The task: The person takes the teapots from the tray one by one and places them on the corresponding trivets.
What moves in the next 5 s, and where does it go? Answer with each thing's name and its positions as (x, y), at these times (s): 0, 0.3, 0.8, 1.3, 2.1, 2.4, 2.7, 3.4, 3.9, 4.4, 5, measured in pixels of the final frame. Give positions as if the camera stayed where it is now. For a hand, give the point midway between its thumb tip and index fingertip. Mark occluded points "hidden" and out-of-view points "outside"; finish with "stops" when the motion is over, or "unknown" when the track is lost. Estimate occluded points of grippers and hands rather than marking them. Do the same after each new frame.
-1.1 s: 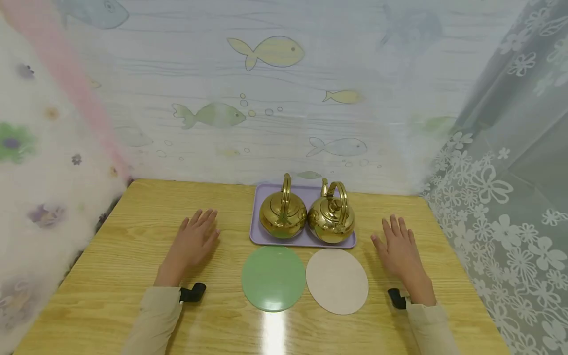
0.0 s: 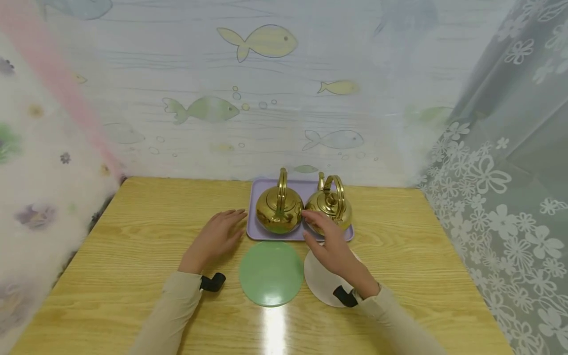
right hand: (299, 222) (295, 204) (290, 193) (284, 189) (273, 185) stops

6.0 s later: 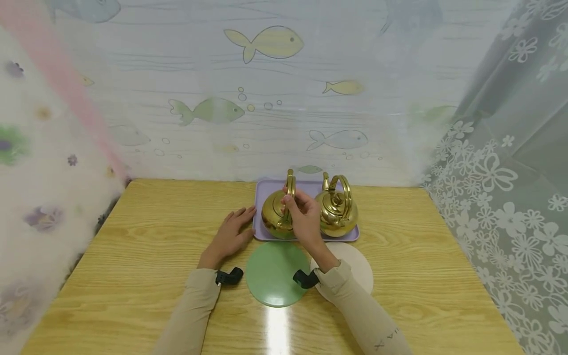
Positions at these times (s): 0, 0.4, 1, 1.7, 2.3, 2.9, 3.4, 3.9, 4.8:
gold metal teapot: (284, 213) (284, 215) (284, 218) (285, 223) (282, 226) (283, 227) (281, 229) (279, 231) (278, 240)
right hand: (282, 193) (282, 195) (283, 199) (283, 202) (279, 207) (279, 211) (277, 212) (275, 214) (276, 222)

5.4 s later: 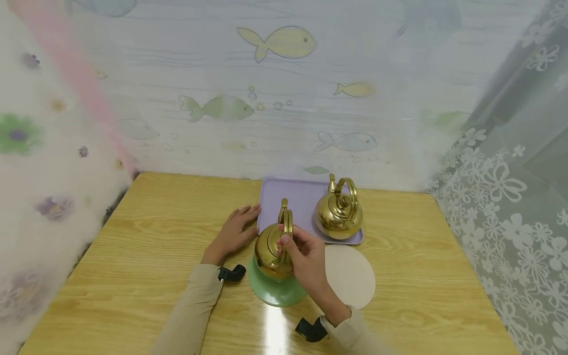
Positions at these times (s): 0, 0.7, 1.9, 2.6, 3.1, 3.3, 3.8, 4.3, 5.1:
gold metal teapot: (279, 249) (278, 261) (280, 268) stops
right hand: (278, 232) (276, 243) (277, 256) (279, 260) (300, 264) (312, 261) (351, 225) (359, 192) (345, 187)

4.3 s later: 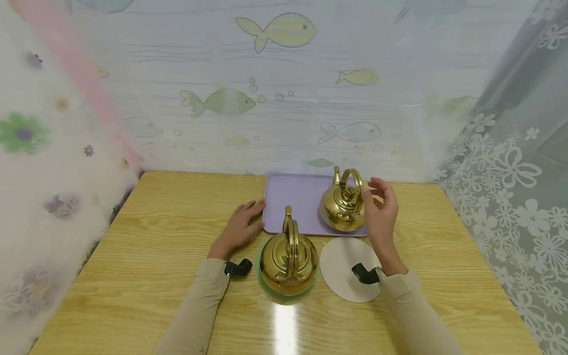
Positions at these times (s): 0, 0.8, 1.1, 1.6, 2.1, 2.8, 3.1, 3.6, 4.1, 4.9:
right hand: (364, 183) (350, 178) (349, 179) (348, 180) (348, 180) (347, 179) (347, 181) (346, 181) (346, 182) (351, 183)

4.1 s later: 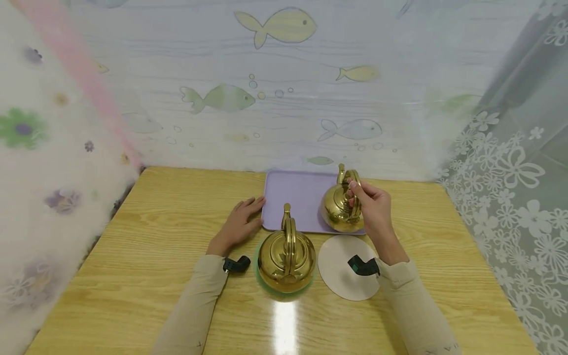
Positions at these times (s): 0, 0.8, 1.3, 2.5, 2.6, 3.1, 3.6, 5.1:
gold metal teapot: (344, 206) (347, 209) (345, 213) (345, 223) (345, 225) (346, 232) (348, 238) (351, 255)
right hand: (347, 182) (352, 183) (353, 189) (353, 201) (353, 204) (357, 212) (359, 220) (364, 233)

